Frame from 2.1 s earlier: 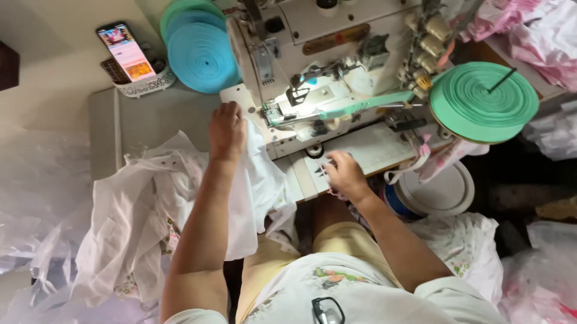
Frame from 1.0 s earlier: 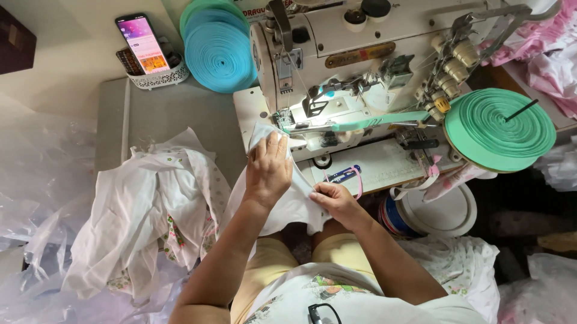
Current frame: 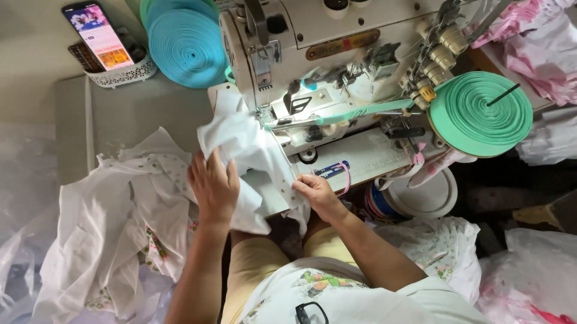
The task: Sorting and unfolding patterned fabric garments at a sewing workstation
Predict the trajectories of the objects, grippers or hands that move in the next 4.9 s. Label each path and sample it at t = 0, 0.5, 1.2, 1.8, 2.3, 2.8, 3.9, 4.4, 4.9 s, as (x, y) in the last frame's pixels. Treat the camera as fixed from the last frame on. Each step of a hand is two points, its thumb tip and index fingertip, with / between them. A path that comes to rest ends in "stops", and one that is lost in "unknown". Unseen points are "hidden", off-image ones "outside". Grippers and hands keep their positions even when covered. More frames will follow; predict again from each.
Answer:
white garment with green dots and floral print: (252, 157) (258, 155) (262, 161) (252, 166) (246, 146) (235, 131) (256, 189) (270, 214) (212, 183)
left hand: (231, 161)/(219, 148) (247, 169)/(247, 153) (275, 219)/(285, 208) (231, 168)/(239, 163) (258, 157)/(251, 145) (238, 124)/(243, 109) (248, 167)/(242, 137) (241, 206)/(251, 200) (205, 206)/(211, 200)
right hand: (292, 182)/(292, 189) (286, 164)/(274, 151) (286, 159)/(284, 155) (288, 169)/(286, 177) (287, 175)/(285, 180) (278, 158)/(274, 146) (255, 212)/(250, 201) (263, 190)/(272, 191) (242, 222)/(245, 203)

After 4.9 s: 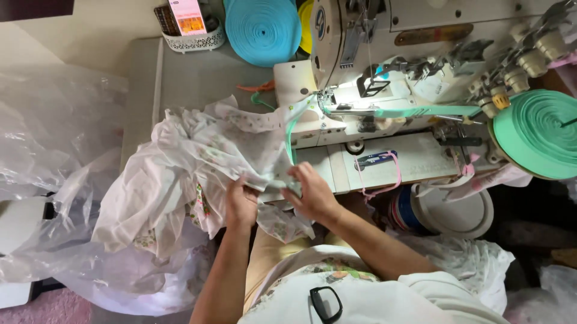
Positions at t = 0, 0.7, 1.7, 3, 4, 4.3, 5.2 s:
white garment with green dots and floral print: (257, 153) (302, 160) (308, 140) (296, 132) (279, 90) stops
white garment with green dots and floral print: hidden hidden hidden hidden (187, 166) (180, 151) (214, 180)
left hand: (245, 174)/(251, 170) (307, 140)/(306, 120) (301, 127)/(301, 107) (285, 146)/(290, 142) (147, 170)/(142, 161) (156, 169)/(139, 146) (189, 163)/(189, 158)
right hand: (282, 193)/(287, 176) (334, 174)/(333, 175) (331, 175)/(331, 178) (332, 146)/(329, 128) (213, 198)/(217, 186) (214, 167)/(217, 166) (270, 167)/(268, 166)

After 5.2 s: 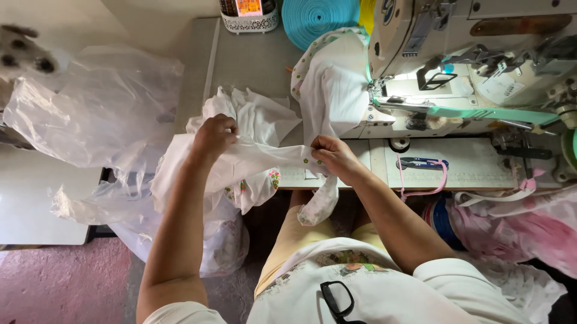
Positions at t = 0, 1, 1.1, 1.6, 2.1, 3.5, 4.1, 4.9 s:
white garment with green dots and floral print: (257, 160) (328, 147) (327, 149) (334, 141) (341, 119) (344, 109) (347, 116) (341, 92)
left hand: (236, 141)/(236, 136) (367, 118)/(376, 110) (366, 125)/(374, 110) (368, 116)/(370, 101) (320, 90)/(324, 82) (345, 191)/(356, 190) (337, 185)/(351, 179) (357, 118)/(353, 114)
right hand: (312, 154)/(310, 153) (365, 173)/(363, 172) (365, 187)/(360, 182) (383, 174)/(380, 178) (372, 151)/(372, 157) (445, 173)/(454, 180) (378, 156)/(375, 162) (374, 143)/(375, 148)

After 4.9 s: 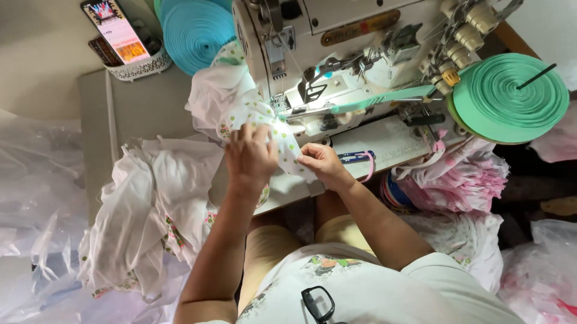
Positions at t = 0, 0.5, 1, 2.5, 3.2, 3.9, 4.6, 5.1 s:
white garment with green dots and floral print: (248, 121) (248, 121) (232, 97) (217, 183) (261, 189) (277, 174) (269, 164) (260, 143)
left hand: (270, 142)/(266, 139) (273, 145)/(268, 125) (244, 95)/(250, 83) (237, 220)/(244, 221) (269, 148)/(268, 133) (276, 138)/(269, 126) (260, 123)/(255, 104) (277, 205)/(280, 188)
right hand: (296, 158)/(299, 162) (301, 166)/(299, 142) (287, 141)/(280, 136) (257, 197)/(252, 193) (294, 191)/(288, 190) (322, 160)/(322, 164) (304, 182)/(301, 185) (304, 177)/(300, 154)

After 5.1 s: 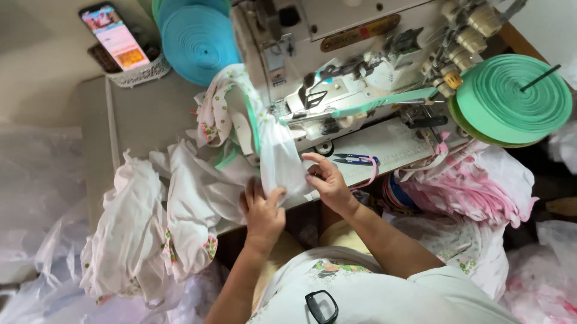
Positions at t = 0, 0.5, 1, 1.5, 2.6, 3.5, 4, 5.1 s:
white garment with green dots and floral print: (261, 144) (242, 119) (228, 116) (216, 101) stops
white garment with green dots and floral print: hidden hidden (154, 217) (178, 189) (203, 218) (264, 200) (264, 173) (259, 137)
left hand: (279, 206)/(283, 190) (239, 148)/(244, 142) (184, 159)/(178, 142) (167, 172)/(165, 162) (207, 196)/(198, 193) (283, 152)/(281, 133) (271, 180)/(272, 168) (306, 198)/(304, 198)
right hand: (306, 178)/(303, 155) (291, 141)/(286, 136) (231, 162)/(227, 155) (220, 158)/(204, 138) (262, 221)/(259, 223) (311, 178)/(308, 181) (309, 178)/(310, 182) (308, 186)/(309, 187)

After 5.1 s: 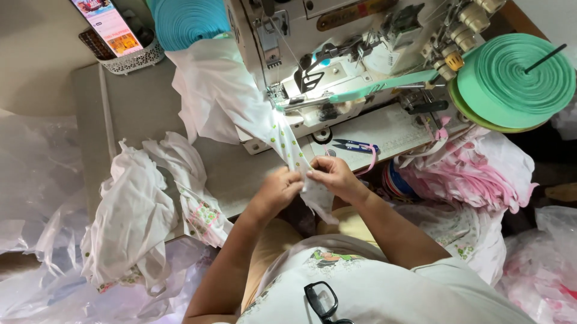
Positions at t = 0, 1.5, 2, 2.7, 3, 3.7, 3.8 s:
white garment with green dots and floral print: (257, 121) (253, 137) (238, 109) (217, 80) (257, 171) (226, 189) (211, 197)
left hand: (305, 183)/(303, 183) (247, 108)/(242, 112) (276, 135)/(267, 117) (232, 80)/(232, 68) (259, 180)/(259, 165) (261, 192)/(261, 189) (254, 195)/(252, 191)
right hand: (306, 171)/(308, 172) (297, 149)/(296, 156) (297, 150)/(294, 130) (287, 137)/(279, 120) (286, 157)/(273, 156) (226, 184)/(213, 173) (233, 166)/(230, 163)

